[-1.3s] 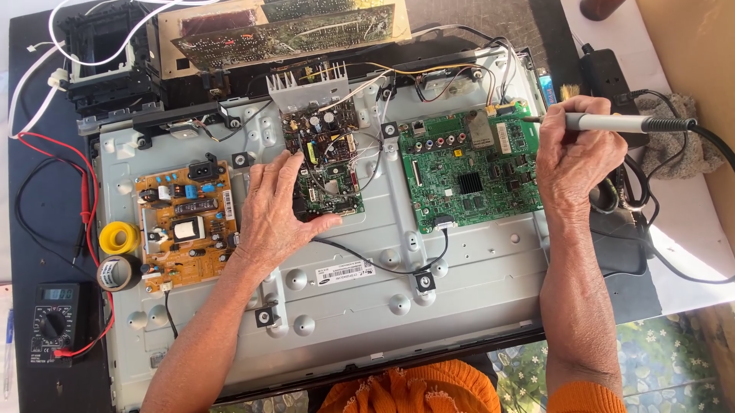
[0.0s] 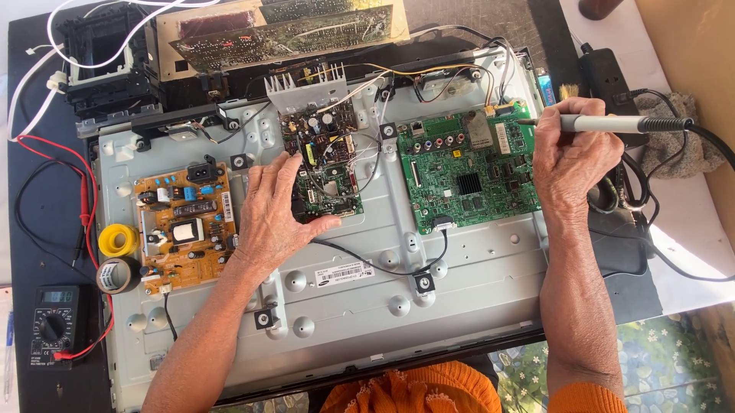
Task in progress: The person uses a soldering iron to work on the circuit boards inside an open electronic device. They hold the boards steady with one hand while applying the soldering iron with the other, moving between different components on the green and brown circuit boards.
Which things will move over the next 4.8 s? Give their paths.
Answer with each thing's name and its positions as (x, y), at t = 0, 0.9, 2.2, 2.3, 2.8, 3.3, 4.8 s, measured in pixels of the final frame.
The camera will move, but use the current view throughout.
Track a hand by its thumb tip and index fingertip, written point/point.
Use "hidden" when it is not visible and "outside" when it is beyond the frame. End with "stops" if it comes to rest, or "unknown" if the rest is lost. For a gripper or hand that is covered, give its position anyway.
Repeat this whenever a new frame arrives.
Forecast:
white and gray soldering iron: (604, 124) (604, 124) (631, 130) (626, 118) (643, 135) (633, 134) (640, 138)
right hand: (553, 112)/(556, 114) (554, 110)/(558, 115) (574, 114)/(569, 130) (572, 113)/(567, 128) (591, 135)/(583, 146) (580, 143)/(575, 150) (589, 137)/(584, 151)

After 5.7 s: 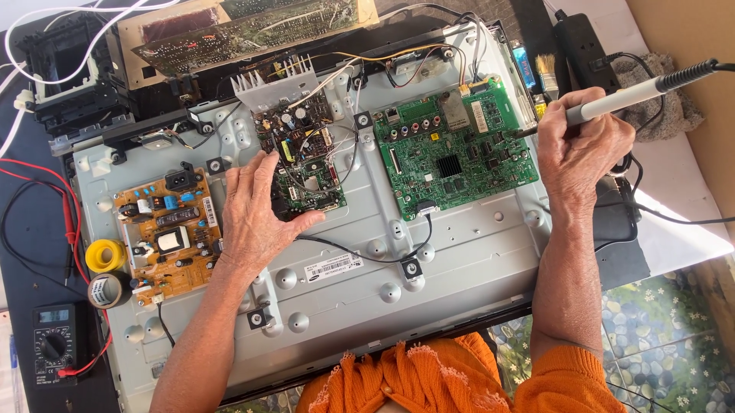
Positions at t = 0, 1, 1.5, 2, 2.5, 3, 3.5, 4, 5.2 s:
white and gray soldering iron: (610, 103) (611, 102) (616, 100) (615, 104) (599, 111) (590, 121) (609, 128) (629, 132) (628, 139)
right hand: (562, 108)/(558, 119) (563, 110)/(557, 122) (565, 112)/(560, 126) (565, 109)/(557, 123) (564, 102)/(560, 105) (603, 106)/(575, 111) (567, 118)/(567, 111) (586, 122)/(584, 131) (574, 127)/(576, 125)

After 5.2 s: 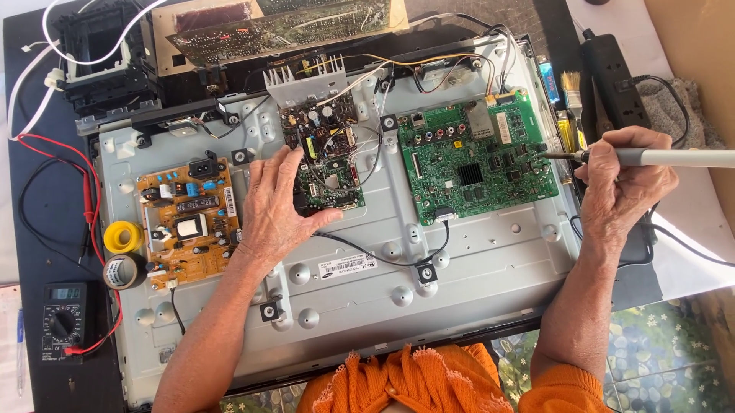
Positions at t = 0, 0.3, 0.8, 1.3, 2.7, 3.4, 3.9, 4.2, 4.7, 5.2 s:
white and gray soldering iron: (659, 157) (650, 157) (643, 154) (642, 155) (644, 157) (642, 155) (652, 157) stops
right hand: (605, 142)/(606, 140) (597, 139)/(596, 144) (588, 137)/(588, 143) (587, 137)/(588, 143) (592, 139)/(589, 146) (590, 137)/(588, 145) (600, 137)/(596, 145) stops

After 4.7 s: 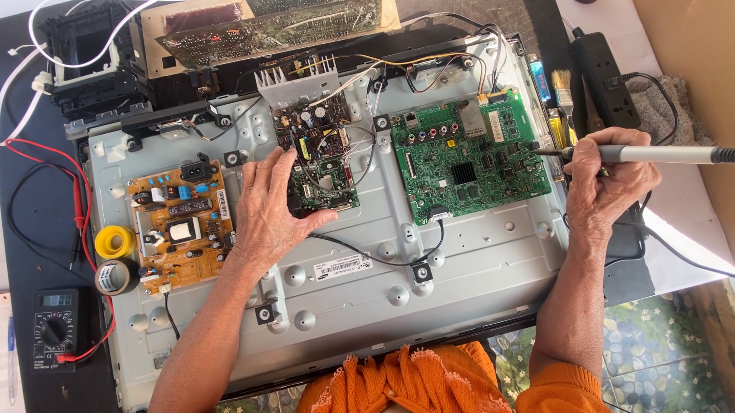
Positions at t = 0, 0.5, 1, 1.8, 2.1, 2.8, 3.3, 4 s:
right hand: (591, 136)/(588, 145) (591, 138)/(588, 148) (593, 139)/(589, 147) (595, 142)/(591, 149) (599, 143)/(593, 150) stops

